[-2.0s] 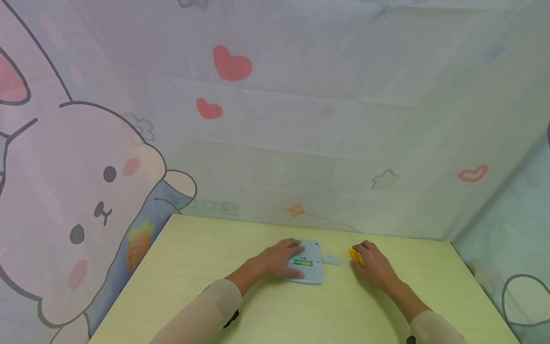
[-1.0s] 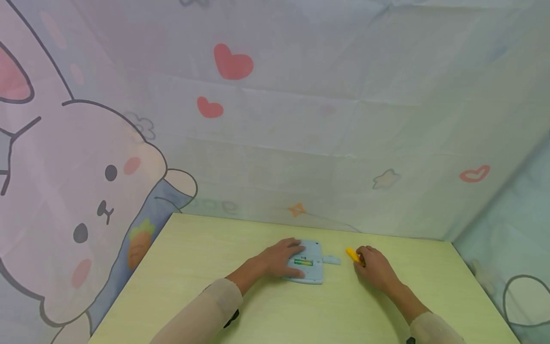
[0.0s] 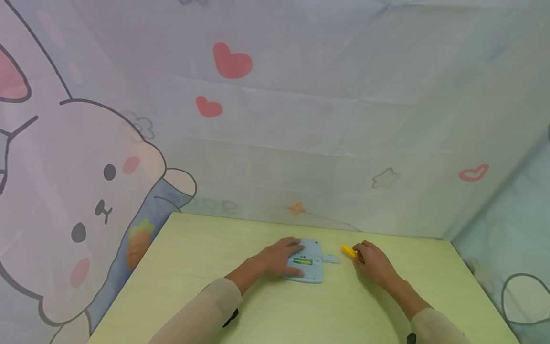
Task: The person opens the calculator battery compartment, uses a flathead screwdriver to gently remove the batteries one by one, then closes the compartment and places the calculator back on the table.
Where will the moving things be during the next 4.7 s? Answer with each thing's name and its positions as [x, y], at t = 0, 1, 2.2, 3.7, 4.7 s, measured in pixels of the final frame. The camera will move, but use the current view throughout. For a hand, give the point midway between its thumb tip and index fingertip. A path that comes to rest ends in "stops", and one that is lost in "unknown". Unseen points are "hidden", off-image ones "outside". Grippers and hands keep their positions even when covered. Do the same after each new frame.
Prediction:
yellow-handled screwdriver: [352, 253] [345, 246] [339, 248] [338, 242] [333, 240]
right hand: [347, 251] [339, 244] [334, 245] [330, 240] [324, 238]

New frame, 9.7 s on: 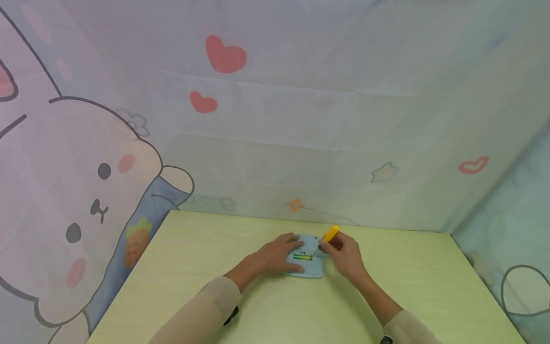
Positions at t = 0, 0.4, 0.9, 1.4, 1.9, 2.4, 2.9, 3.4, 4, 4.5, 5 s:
yellow-handled screwdriver: [328, 237] [332, 237] [333, 236] [326, 236] [332, 234] [329, 233] [331, 232] [334, 231] [340, 228] [343, 226] [347, 226]
right hand: [316, 238] [319, 237] [319, 235] [315, 237] [319, 234] [317, 234] [318, 232] [322, 228] [330, 226] [334, 224] [338, 225]

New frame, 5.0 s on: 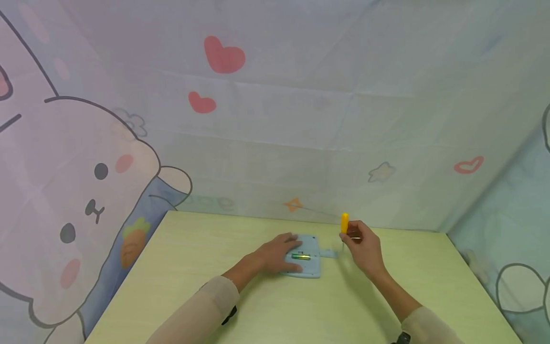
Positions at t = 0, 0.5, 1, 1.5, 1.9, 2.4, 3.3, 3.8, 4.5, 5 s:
yellow-handled screwdriver: [345, 228] [348, 229] [350, 231] [351, 234] [352, 239] [352, 245] [351, 250] stops
right hand: [336, 227] [341, 228] [343, 229] [344, 234] [345, 238] [346, 244] [346, 249] [345, 251] [346, 251] [344, 246]

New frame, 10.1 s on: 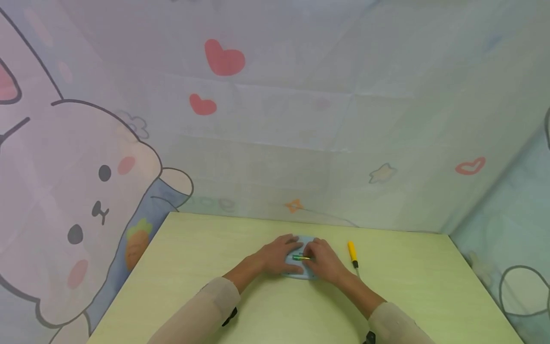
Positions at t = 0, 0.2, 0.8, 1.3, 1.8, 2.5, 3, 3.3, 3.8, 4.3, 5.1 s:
green and gold battery: [302, 257] [302, 257] [302, 257] [302, 257] [302, 257] [305, 258] [307, 259] [311, 258] [316, 257] [320, 256] [330, 254]
right hand: [301, 254] [301, 254] [301, 254] [301, 253] [301, 254] [304, 253] [304, 255] [309, 254] [313, 254] [317, 252] [325, 251]

